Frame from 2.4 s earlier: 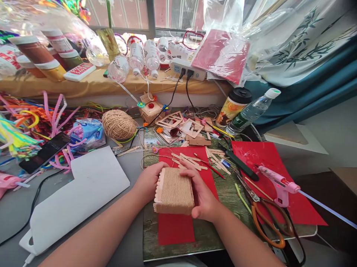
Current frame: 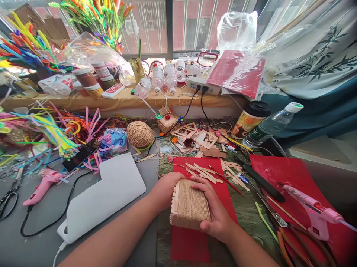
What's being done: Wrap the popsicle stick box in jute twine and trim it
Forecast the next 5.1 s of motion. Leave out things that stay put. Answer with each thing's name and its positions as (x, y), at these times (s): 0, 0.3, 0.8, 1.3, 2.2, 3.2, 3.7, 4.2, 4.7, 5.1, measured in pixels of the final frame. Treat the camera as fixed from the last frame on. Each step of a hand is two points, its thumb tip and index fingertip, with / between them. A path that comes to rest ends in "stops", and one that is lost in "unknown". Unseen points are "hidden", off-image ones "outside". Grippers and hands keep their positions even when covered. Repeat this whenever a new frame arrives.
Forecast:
twine-wrapped popsicle stick box: (190, 204) (192, 204) (193, 203) (195, 201) (199, 198) (196, 200) (201, 195) (198, 197) (199, 199) (201, 196)
left hand: (184, 190)/(185, 187) (186, 189)/(187, 186) (184, 190)/(190, 185) (183, 188)/(190, 184) (184, 185)/(190, 186) (186, 183)/(190, 182) (187, 184)/(194, 182) (184, 183)/(191, 181) (184, 191)/(192, 178) (188, 191)/(193, 178)
right hand: (202, 232)/(191, 188) (204, 227)/(193, 187) (208, 222)/(196, 185) (211, 210)/(199, 184) (222, 198)/(202, 181) (214, 206)/(199, 184) (226, 192)/(201, 180) (220, 197)/(198, 182) (220, 195)/(198, 184) (225, 188)/(200, 178)

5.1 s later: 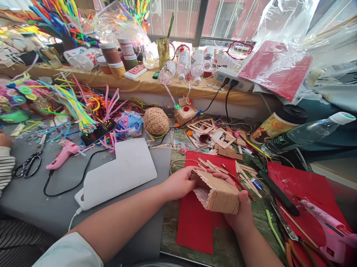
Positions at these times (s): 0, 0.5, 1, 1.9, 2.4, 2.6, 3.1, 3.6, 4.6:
twine-wrapped popsicle stick box: (216, 192) (214, 193) (216, 193) (215, 192) (215, 192) (216, 193) (220, 191) (230, 185) (217, 192)
left hand: (201, 185)/(208, 173) (199, 179)/(206, 174) (202, 185)/(211, 176) (197, 176)/(189, 180) (195, 175)/(190, 178) (196, 176)/(193, 177) (200, 174)/(198, 175) (186, 152)/(184, 160) (195, 171)/(198, 175)
right hand: (246, 190)/(216, 175) (243, 193)/(216, 179) (246, 191)/(219, 178) (245, 194)/(219, 177) (245, 194)/(218, 179) (249, 196)/(220, 180) (256, 191)/(225, 177) (270, 188)/(236, 177) (256, 200)/(227, 179)

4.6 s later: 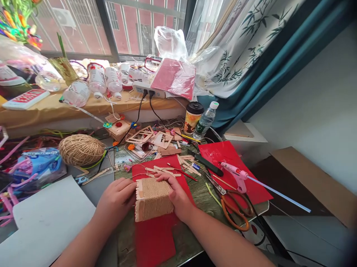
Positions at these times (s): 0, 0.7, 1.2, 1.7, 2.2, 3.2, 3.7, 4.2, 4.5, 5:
twine-wrapped popsicle stick box: (154, 199) (153, 198) (155, 198) (157, 192) (160, 201) (147, 181) (148, 180) (145, 180) (148, 184) (154, 184)
black utility knife: (209, 165) (209, 165) (209, 165) (209, 165) (209, 165) (207, 168) (182, 201) (191, 205) (200, 205) (177, 210)
left hand: (135, 188)/(140, 189) (134, 188)/(138, 192) (131, 189)/(138, 190) (128, 186)/(131, 187) (154, 216)/(151, 184) (138, 192)/(142, 176) (142, 193)/(144, 176) (141, 193)/(140, 176) (145, 200)/(145, 183) (142, 191)/(149, 185)
right hand: (172, 191)/(158, 182) (172, 191)/(158, 182) (173, 189)/(158, 182) (179, 179)/(163, 178) (181, 171)/(152, 180) (214, 167)/(210, 159) (180, 197)/(193, 202) (188, 198)/(194, 208) (197, 212)/(197, 210) (178, 212)/(177, 211)

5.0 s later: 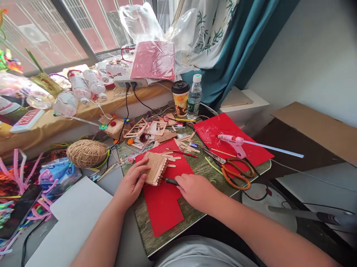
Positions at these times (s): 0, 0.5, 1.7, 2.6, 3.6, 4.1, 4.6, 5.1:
black utility knife: (180, 185) (179, 186) (192, 185) (179, 182) (179, 179) stops
left hand: (145, 176)/(150, 170) (148, 175)/(151, 170) (147, 175)/(150, 170) (160, 183)/(161, 170) stops
right hand: (180, 186)/(180, 186) (187, 189)/(181, 188) (200, 191)/(192, 182) (182, 189)/(176, 176) (186, 186)/(178, 174) stops

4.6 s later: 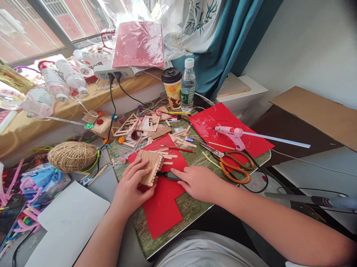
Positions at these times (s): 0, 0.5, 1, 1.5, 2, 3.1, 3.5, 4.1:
right hand: (180, 182)/(173, 170) (182, 183)/(174, 171) (181, 182)/(173, 170) (183, 182)/(174, 170) (182, 176)/(172, 167) (181, 179)/(175, 168) (183, 174)/(180, 173) (178, 175)/(169, 167)

